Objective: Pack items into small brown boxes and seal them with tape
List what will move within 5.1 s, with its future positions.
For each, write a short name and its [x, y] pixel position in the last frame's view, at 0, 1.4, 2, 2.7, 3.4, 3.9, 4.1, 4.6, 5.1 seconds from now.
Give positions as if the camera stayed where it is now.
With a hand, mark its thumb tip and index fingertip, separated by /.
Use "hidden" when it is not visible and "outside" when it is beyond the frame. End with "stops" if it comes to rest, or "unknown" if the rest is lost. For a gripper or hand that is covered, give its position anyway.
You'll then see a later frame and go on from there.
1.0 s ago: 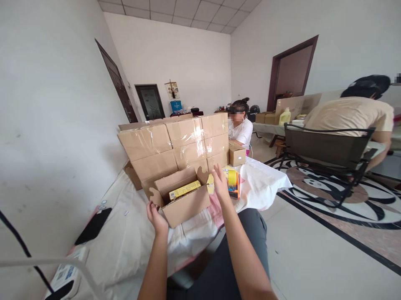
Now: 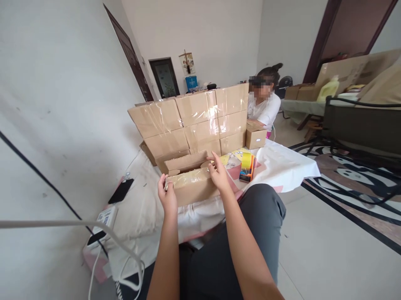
orange and blue dispenser with yellow tape: [247, 167] [242, 165] [236, 161] [236, 160] [232, 166] [222, 170] [221, 170] stops
left hand: [169, 181]/[166, 175] [201, 178]/[197, 167] [203, 174]/[199, 162] [232, 177]/[233, 186] [229, 193]/[225, 209] [223, 190]/[224, 201] stops
right hand: [208, 163]/[212, 150] [237, 165]/[241, 164] [236, 157]/[236, 161] [245, 155]/[239, 162] [246, 151]/[236, 158] [235, 157]/[230, 163] [235, 155]/[228, 160] stops

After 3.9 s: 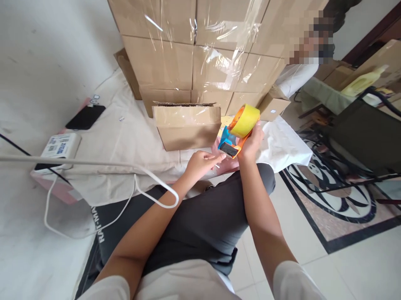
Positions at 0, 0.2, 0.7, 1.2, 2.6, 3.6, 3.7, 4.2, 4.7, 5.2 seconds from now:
orange and blue dispenser with yellow tape: [239, 131] [238, 130] [236, 132] [234, 134] [233, 135] [233, 136] [233, 136] [241, 133] [249, 131] [233, 135]
strip of clear tape: hidden hidden hidden hidden hidden hidden hidden hidden [217, 153] [207, 153]
left hand: [226, 154]/[219, 166] [225, 155]/[219, 166] [225, 154]/[219, 166] [225, 153]/[218, 167] [228, 158]/[208, 168] [227, 157]/[209, 168] [226, 155]/[214, 170] [219, 150]/[216, 166] [215, 151]/[215, 158] [212, 154]/[214, 147]
right hand: [260, 120]/[247, 126] [261, 118]/[248, 121] [259, 118]/[243, 119] [255, 119]/[241, 123] [251, 120]/[239, 122] stops

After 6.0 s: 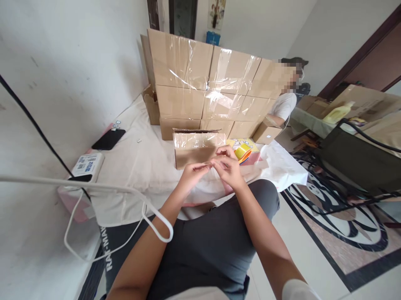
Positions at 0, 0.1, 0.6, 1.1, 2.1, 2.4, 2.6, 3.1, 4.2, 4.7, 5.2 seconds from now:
small brown cardboard box: [198, 148] [198, 148] [198, 148] [198, 148] [196, 150] [196, 150] [196, 150] [198, 148] [194, 144] [210, 135] [236, 120]
strip of clear tape: [211, 163] [209, 165] [208, 159] [178, 135] [184, 141] [189, 140] [192, 142] [198, 135] stops
small white sticker label: hidden hidden hidden hidden hidden hidden hidden hidden [252, 139] [255, 132] [260, 124]
left hand: [211, 167]/[212, 167] [211, 168]/[211, 170] [188, 157]/[186, 164] [176, 140]/[166, 122] [178, 146]/[180, 138] [178, 146]/[180, 139] [178, 147]/[180, 140] [176, 148]/[179, 139] [197, 148]/[196, 137] unknown
right hand: [212, 162]/[210, 164] [210, 166]/[207, 168] [237, 162]/[235, 164] [199, 136]/[203, 133] [178, 133]/[183, 134] [174, 131]/[186, 124] [182, 128]/[192, 129] [266, 131]/[263, 130] [252, 139]/[251, 140] [254, 131]/[256, 133] [260, 125]/[263, 120]

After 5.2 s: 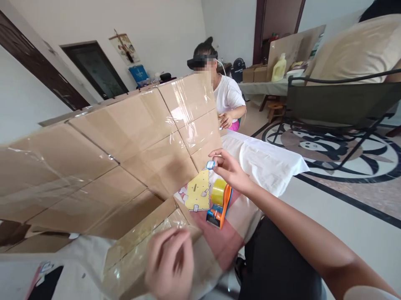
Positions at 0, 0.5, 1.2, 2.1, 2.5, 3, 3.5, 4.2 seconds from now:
small brown cardboard box: [145, 248] [145, 248] [145, 248] [145, 248] [145, 248] [163, 240] stops
small white sticker label: [211, 165] [214, 184] [199, 188] [191, 205] [192, 204] [192, 213] [188, 231] [186, 229]
small sticker backing paper: [211, 165] [216, 184] [213, 175] [225, 163] hidden hidden hidden hidden
right hand: [211, 168]/[211, 158] [219, 186]/[213, 174] [216, 176]/[210, 173] [225, 164]/[225, 163] [210, 171]/[210, 181] [197, 208]/[194, 215] [190, 227]/[191, 231] [194, 246]/[182, 229]

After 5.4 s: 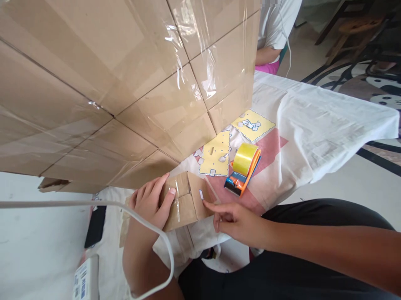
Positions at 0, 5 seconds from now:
small brown cardboard box: [66, 185] [86, 166]
left hand: [169, 187]/[168, 175] [83, 181]/[86, 184]
right hand: [213, 223]/[200, 200] [104, 186]/[117, 182]

